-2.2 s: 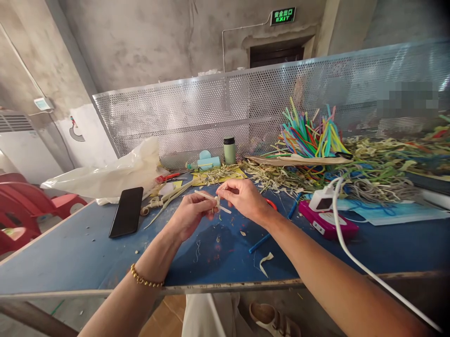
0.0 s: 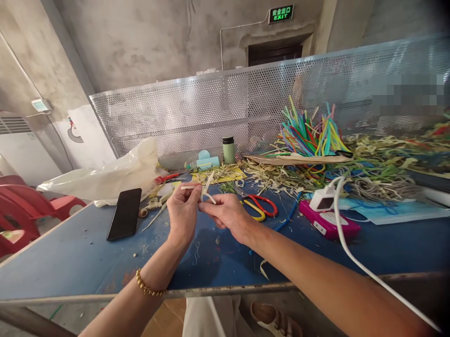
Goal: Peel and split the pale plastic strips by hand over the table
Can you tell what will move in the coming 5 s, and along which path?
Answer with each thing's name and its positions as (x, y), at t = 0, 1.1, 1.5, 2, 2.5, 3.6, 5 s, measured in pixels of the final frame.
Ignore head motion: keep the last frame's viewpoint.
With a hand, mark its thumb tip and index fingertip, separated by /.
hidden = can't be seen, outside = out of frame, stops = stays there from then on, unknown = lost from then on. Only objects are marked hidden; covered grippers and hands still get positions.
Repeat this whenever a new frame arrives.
pale crossed woven strips: (203, 191) (205, 194) (207, 188) (204, 189) (207, 192) (215, 194) (214, 201)
left hand: (202, 186)/(200, 187) (202, 187)/(202, 189) (208, 189)/(210, 199) (207, 190)/(208, 199) (210, 192)/(209, 201) (219, 200)/(217, 210) (219, 204)/(219, 211)
right hand: (195, 204)/(211, 212) (202, 198)/(206, 205) (206, 192)/(208, 199) (206, 196)/(207, 200) (209, 190)/(216, 196) (215, 189)/(218, 196) (221, 184)/(220, 178)

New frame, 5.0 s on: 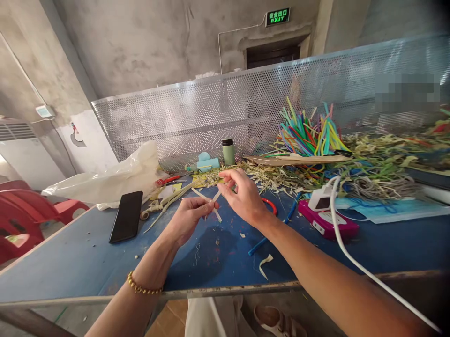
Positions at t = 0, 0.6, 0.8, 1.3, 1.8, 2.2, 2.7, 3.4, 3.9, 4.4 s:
pale crossed woven strips: (213, 202) (212, 202) (212, 203) (213, 203) (213, 206) (209, 201) (207, 201) (200, 193) (208, 194) (206, 194)
left hand: (217, 206)/(218, 212) (216, 202)/(217, 211) (218, 206)/(217, 210) (219, 210)/(216, 214) (218, 208)/(214, 214) (212, 200)/(209, 205) (211, 197)/(208, 204) (204, 192)/(200, 194) (209, 195)/(206, 195) (208, 194)/(206, 192)
right hand: (219, 185)/(218, 179) (212, 199)/(212, 200) (210, 200)/(213, 201) (214, 198)/(213, 200) (212, 198)/(212, 201) (211, 201)/(214, 205) (212, 204)/(213, 207) (223, 185)/(224, 189) (208, 200)/(217, 213) (207, 202)/(213, 213)

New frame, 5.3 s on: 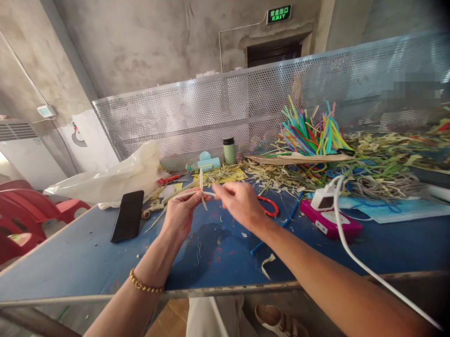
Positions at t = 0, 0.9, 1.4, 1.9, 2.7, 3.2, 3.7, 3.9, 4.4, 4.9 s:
pale crossed woven strips: (202, 192) (214, 201) (214, 199) (214, 199) (213, 196) (212, 197) (212, 200) (208, 198) (210, 194) (211, 195)
left hand: (206, 193)/(204, 192) (220, 202)/(217, 205) (213, 197)/(220, 203) (217, 203)/(218, 204) (212, 200)/(215, 197) (213, 200)/(215, 204) (215, 201)/(213, 211) (212, 200)/(212, 205) (214, 197)/(215, 204) (213, 196)/(213, 207)
right hand: (214, 187)/(220, 202) (216, 195)/(219, 202) (215, 192)/(221, 201) (223, 185)/(224, 182) (211, 197)/(216, 201) (214, 192)/(214, 194) (211, 201)/(212, 202) (209, 197)/(211, 196) (223, 181)/(224, 184) (211, 200)/(217, 211)

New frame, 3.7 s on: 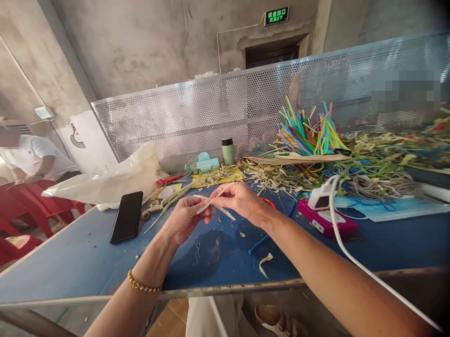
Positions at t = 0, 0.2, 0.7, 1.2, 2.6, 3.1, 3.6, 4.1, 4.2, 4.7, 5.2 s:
left hand: (214, 201)/(211, 211) (210, 200)/(211, 205) (212, 198)/(213, 204) (212, 196)/(211, 207) (210, 198)/(210, 205) (211, 199)/(213, 206) (212, 202)/(209, 211) (207, 198)/(206, 203) (207, 199)/(205, 204) (211, 194)/(210, 199) (213, 198)/(212, 206)
right hand: (210, 201)/(210, 202) (208, 197)/(209, 197) (221, 182)/(222, 185) (209, 201)/(215, 211) (211, 195)/(211, 200) (208, 198)/(214, 201) (210, 199)/(214, 202) (212, 200)/(213, 202) (211, 201)/(213, 202) (213, 198)/(208, 197) (216, 201)/(213, 207)

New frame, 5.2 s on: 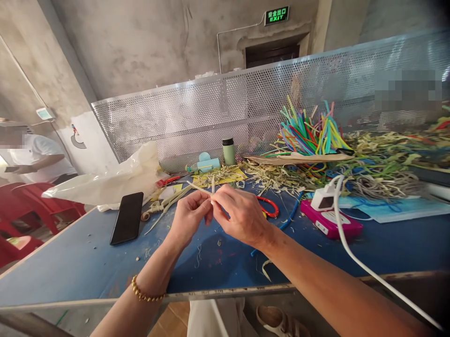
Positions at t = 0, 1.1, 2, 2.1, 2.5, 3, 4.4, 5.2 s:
pale crossed woven strips: (212, 195) (207, 192) (212, 198) (217, 209) (224, 213) (219, 208) (218, 200) (213, 196)
left hand: (215, 199)/(213, 208) (211, 195)/(213, 198) (213, 201)/(212, 210) (218, 209)/(217, 217) (224, 223)/(225, 223) (220, 209)/(222, 215) (219, 203)/(223, 207) (217, 198)/(215, 203)
right hand: (217, 202)/(214, 208) (217, 197)/(216, 200) (223, 191)/(224, 200) (225, 185)/(223, 193) (216, 200)/(221, 207) (217, 197)/(215, 198) (218, 189)/(222, 199) (217, 199)/(222, 207)

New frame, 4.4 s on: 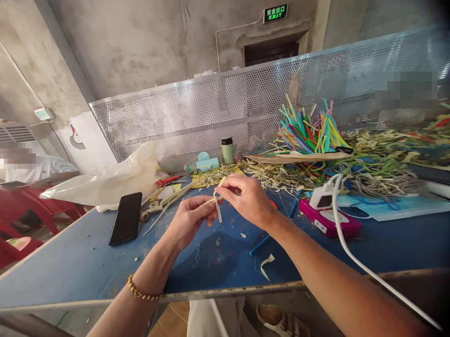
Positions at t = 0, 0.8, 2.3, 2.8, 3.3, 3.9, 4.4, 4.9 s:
left hand: (217, 203)/(221, 207) (215, 198)/(214, 202) (219, 204)/(216, 212) (218, 203)/(217, 208) (212, 202)/(212, 210) (217, 203)/(219, 210) stops
right hand: (216, 188)/(220, 199) (215, 199)/(220, 207) (214, 202)/(214, 205) (218, 196)/(219, 203) (219, 203)/(218, 207) (213, 197)/(214, 201) (213, 193)/(217, 200) (211, 193)/(218, 202)

